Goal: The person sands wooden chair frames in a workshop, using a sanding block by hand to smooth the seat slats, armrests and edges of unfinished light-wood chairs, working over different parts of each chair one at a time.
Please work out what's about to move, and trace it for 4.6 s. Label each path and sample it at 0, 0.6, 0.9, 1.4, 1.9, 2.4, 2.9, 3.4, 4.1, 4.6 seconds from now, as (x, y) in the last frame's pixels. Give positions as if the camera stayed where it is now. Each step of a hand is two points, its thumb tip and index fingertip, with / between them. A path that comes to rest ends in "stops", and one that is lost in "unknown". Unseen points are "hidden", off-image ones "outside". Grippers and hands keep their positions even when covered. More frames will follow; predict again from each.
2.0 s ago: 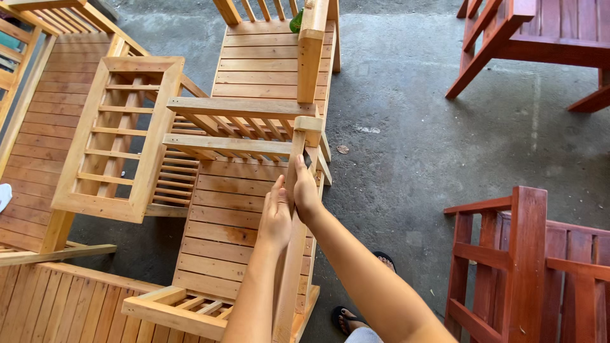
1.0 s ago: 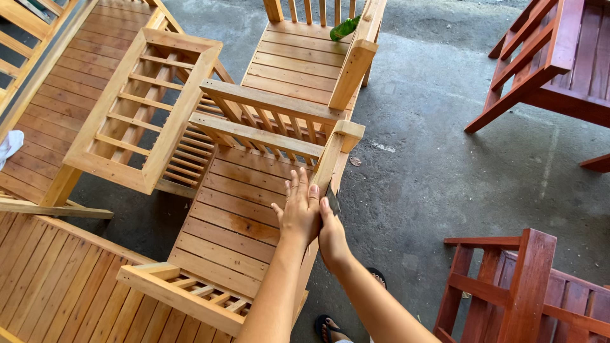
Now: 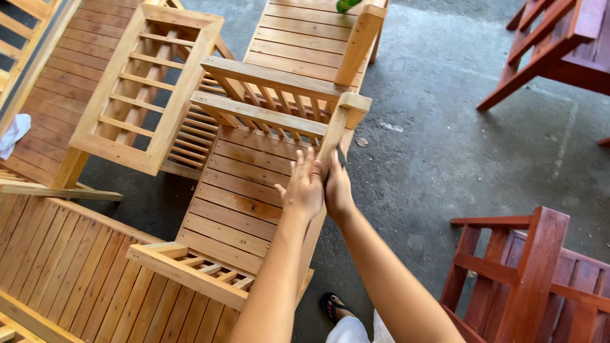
folded black and tan sandpaper: (340, 157) (336, 156) (339, 135) (331, 138) (372, 95) (320, 155) (292, 192) (253, 243) (297, 284) (273, 334)
left hand: (318, 159)/(310, 147) (310, 163)/(305, 152) (308, 163)/(304, 151) (313, 160)/(306, 147) (322, 160)/(309, 146) (276, 175)/(287, 173) (224, 244)/(229, 232) (181, 308)/(205, 227) (305, 301)/(306, 268) outside/(292, 315)
right hand: (336, 152)/(319, 145) (332, 145)/(329, 136) (334, 135)/(335, 126) (331, 134)/(319, 119) (325, 110)/(329, 112) (315, 173)/(329, 166) (315, 216)/(317, 224) (239, 199)/(225, 209) (304, 190)/(305, 176) (337, 182)/(348, 158)

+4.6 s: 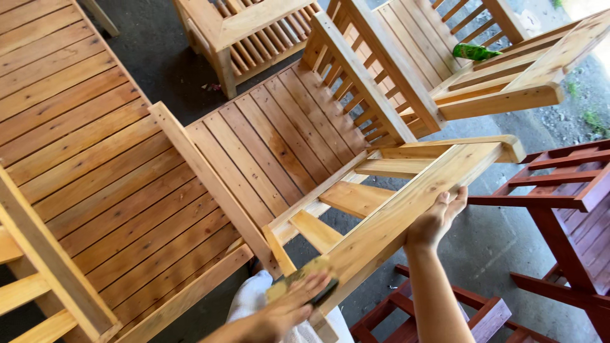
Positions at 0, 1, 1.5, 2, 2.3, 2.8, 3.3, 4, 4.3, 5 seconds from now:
folded black and tan sandpaper: (305, 283) (369, 232) (410, 189) (404, 189) (344, 255) (369, 229) (379, 207) (369, 232) (375, 217) (394, 200)
left hand: (313, 305)/(330, 276) (369, 251)/(383, 228) (419, 199)/(429, 182) (418, 197)/(426, 179) (341, 271)/(355, 242) (368, 245)/(379, 222) (396, 209)/(404, 195) (365, 251)/(376, 226) (383, 228)/(392, 210) (416, 211)/(425, 192)
right hand: (445, 195)/(462, 182) (447, 197)/(464, 184) (445, 199)/(463, 187) (439, 194)/(462, 187) (426, 184)/(461, 184) (399, 180)/(401, 154) (398, 178)/(412, 144) (420, 177)/(445, 137) (435, 171)/(463, 137) (429, 172)/(449, 137)

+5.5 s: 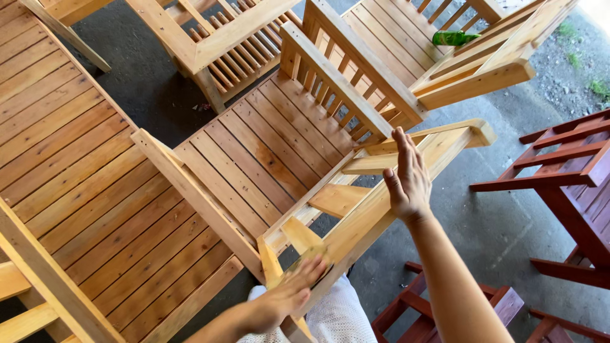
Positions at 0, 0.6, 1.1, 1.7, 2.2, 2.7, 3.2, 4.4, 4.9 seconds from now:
folded black and tan sandpaper: (307, 267) (397, 181) (419, 145) (428, 152) (423, 156) (435, 143) (401, 136) (425, 103) (381, 143)
left hand: (311, 290)/(325, 263) (407, 189)/(409, 167) (438, 149)/(440, 133) (444, 161)/(447, 148) (437, 165)/(442, 151) (451, 147)/(454, 133) (422, 132)/(417, 130) (405, 115)/(396, 110) (391, 155)/(377, 162)
right hand: (385, 168)/(400, 130) (447, 103)/(439, 95) (469, 91)/(458, 86) (477, 90)/(471, 75) (493, 83)/(490, 63) (494, 81)/(488, 64) (467, 87)/(442, 90) (437, 101)/(429, 100) (391, 142)/(399, 154)

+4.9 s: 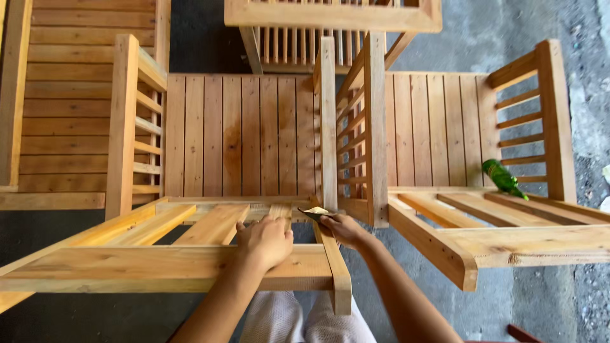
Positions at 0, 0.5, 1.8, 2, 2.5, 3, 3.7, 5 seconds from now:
folded black and tan sandpaper: (317, 214) (319, 225) (318, 220) (328, 242) (328, 238) (325, 227) (323, 238) (326, 267)
left hand: (288, 232)/(280, 227) (292, 229)/(287, 209) (287, 226)/(281, 204) (289, 225)/(282, 204) (292, 219)/(284, 202) (320, 247)/(313, 223) (322, 246)/(321, 227) (317, 236)/(317, 204)
right hand: (324, 221)/(326, 238) (328, 231)/(322, 234) (324, 223)/(326, 236) (341, 244)/(333, 247) (344, 247)/(332, 250) (327, 235)/(311, 234) (320, 261)/(296, 260) (326, 290)/(318, 251)

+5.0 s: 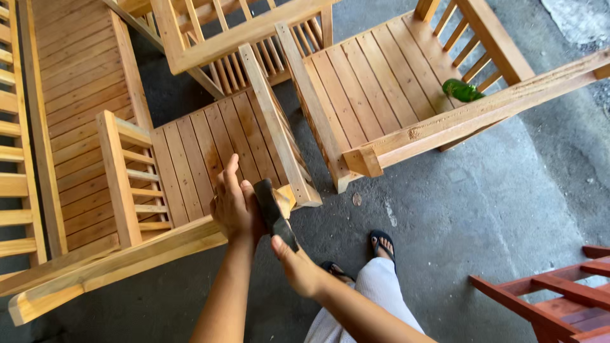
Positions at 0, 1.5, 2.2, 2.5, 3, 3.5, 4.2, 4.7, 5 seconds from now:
folded black and tan sandpaper: (275, 212) (286, 206) (287, 209) (279, 215) (269, 198) (279, 234) (281, 237) (277, 208) (277, 213)
left hand: (246, 183)/(234, 156) (244, 182)/(246, 162) stops
right hand: (276, 228)/(269, 203) (287, 224)/(282, 224) (283, 215)/(279, 210) (281, 222)/(277, 197) (275, 225)/(268, 197) (278, 242)/(267, 212) (281, 244)/(268, 213) (280, 225)/(270, 204) (280, 220)/(271, 197)

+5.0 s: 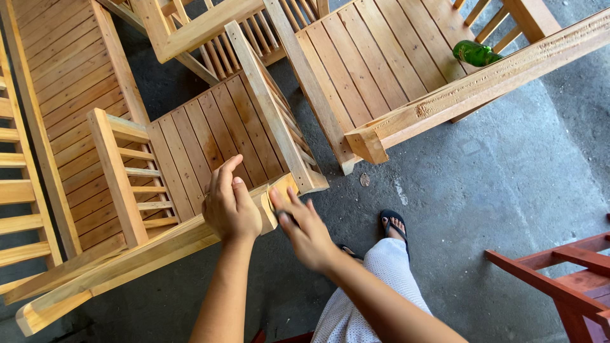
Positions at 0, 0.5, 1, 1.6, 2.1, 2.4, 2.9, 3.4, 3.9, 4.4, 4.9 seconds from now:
folded black and tan sandpaper: (277, 207) (289, 194) (273, 185) (279, 209) (283, 197) (279, 212) (279, 213) (285, 232) (290, 213) (295, 197) (283, 251)
right hand: (281, 214)/(270, 189) (287, 206)/(285, 194) (279, 200)/(272, 184) (283, 217)/(276, 199) (284, 211)/(276, 193) (287, 222)/(279, 202) (287, 228)/(278, 209) (284, 194)/(270, 194) (301, 185)/(283, 186) (299, 181)/(278, 177) (283, 206)/(283, 189)

